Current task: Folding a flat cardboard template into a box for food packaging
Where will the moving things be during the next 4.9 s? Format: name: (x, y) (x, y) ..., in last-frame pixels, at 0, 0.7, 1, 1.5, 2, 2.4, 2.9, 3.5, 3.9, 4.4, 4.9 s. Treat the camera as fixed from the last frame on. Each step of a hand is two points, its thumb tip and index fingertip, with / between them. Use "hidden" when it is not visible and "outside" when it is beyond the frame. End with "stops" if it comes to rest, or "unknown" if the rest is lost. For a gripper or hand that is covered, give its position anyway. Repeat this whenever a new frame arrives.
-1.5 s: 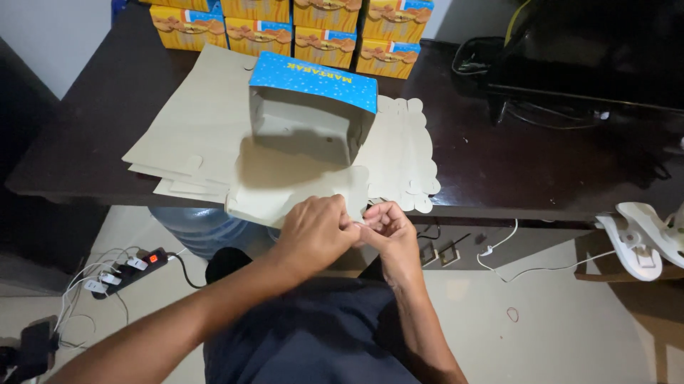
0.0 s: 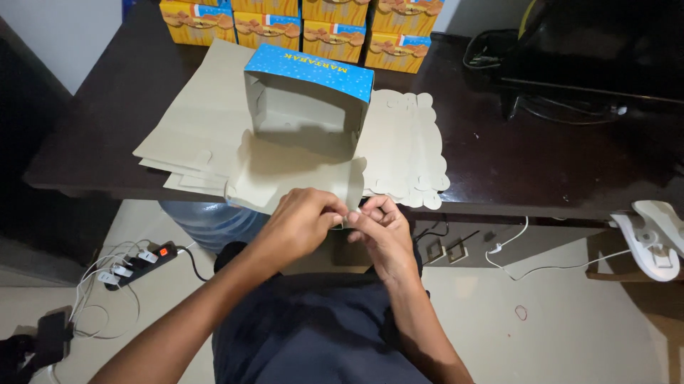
blue and yellow Martabak cardboard box: (301, 137) (300, 137) (298, 137) (294, 135) (292, 135) (290, 136) (291, 137) (300, 139) (334, 102) (321, 102) (321, 94)
left hand: (342, 214)/(346, 216) (340, 219)/(340, 213) (338, 215)/(339, 213) (338, 215)/(339, 212) (331, 219)/(324, 219) (333, 219)/(331, 216) (338, 208)/(342, 214) (355, 221)/(357, 194) (364, 162)/(358, 130) (296, 82)/(271, 22) (287, 101)/(267, 72)
right hand: (351, 216)/(365, 208) (346, 219)/(362, 207) (349, 216)/(363, 205) (350, 214)/(368, 210) (329, 232)/(350, 200) (324, 238)/(348, 199) (333, 230)/(359, 198) (343, 225)/(375, 192) (364, 184)/(421, 120) (354, 192)/(395, 127) (380, 110)/(387, 82)

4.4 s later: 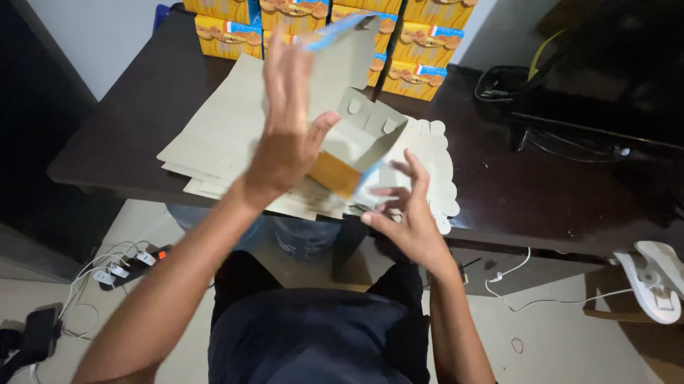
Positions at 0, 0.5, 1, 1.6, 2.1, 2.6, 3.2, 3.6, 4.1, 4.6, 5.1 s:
blue and yellow Martabak cardboard box: (347, 123) (341, 114) (348, 123) (351, 126) (351, 126) (340, 143) (341, 137) (348, 132) (365, 119) (363, 116) (361, 114)
left hand: (325, 102)/(311, 48) (309, 118)/(292, 89) (304, 95)/(306, 92) (293, 95)/(292, 81) (302, 99)/(301, 74) (308, 116)/(312, 95) (314, 107)/(308, 87) (310, 108)/(318, 96) (322, 133)/(337, 90) (324, 123)/(332, 94) (326, 127)/(334, 99)
right hand: (368, 210)/(411, 151) (397, 133)/(404, 107) (390, 122)/(395, 98) (403, 121)/(402, 105) (400, 127)/(396, 120) (395, 146)/(388, 116) (378, 168)/(381, 113) (380, 152)/(389, 112) (394, 140)/(409, 105) stops

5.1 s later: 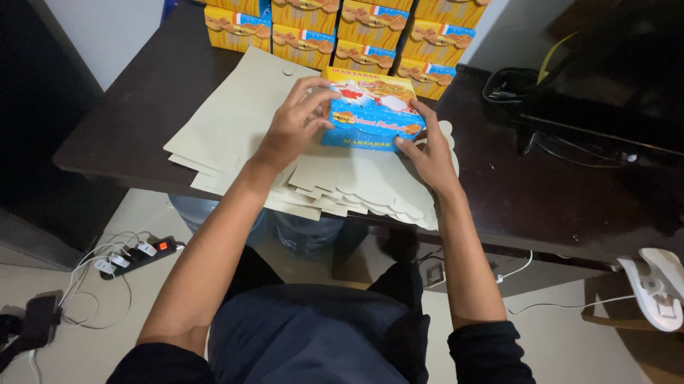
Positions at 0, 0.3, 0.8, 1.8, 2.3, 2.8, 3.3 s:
left hand: (334, 122)/(343, 94) (344, 127)/(346, 97) (347, 135)/(350, 107) (353, 128)/(343, 116) (352, 124)/(339, 123) (353, 121)/(342, 121) (347, 115)/(332, 86)
right hand: (399, 139)/(416, 101) (402, 137)/(418, 100) (399, 137)/(415, 99) (403, 131)/(412, 105) (398, 129)/(407, 110) (399, 129)/(406, 111) (404, 127)/(426, 102)

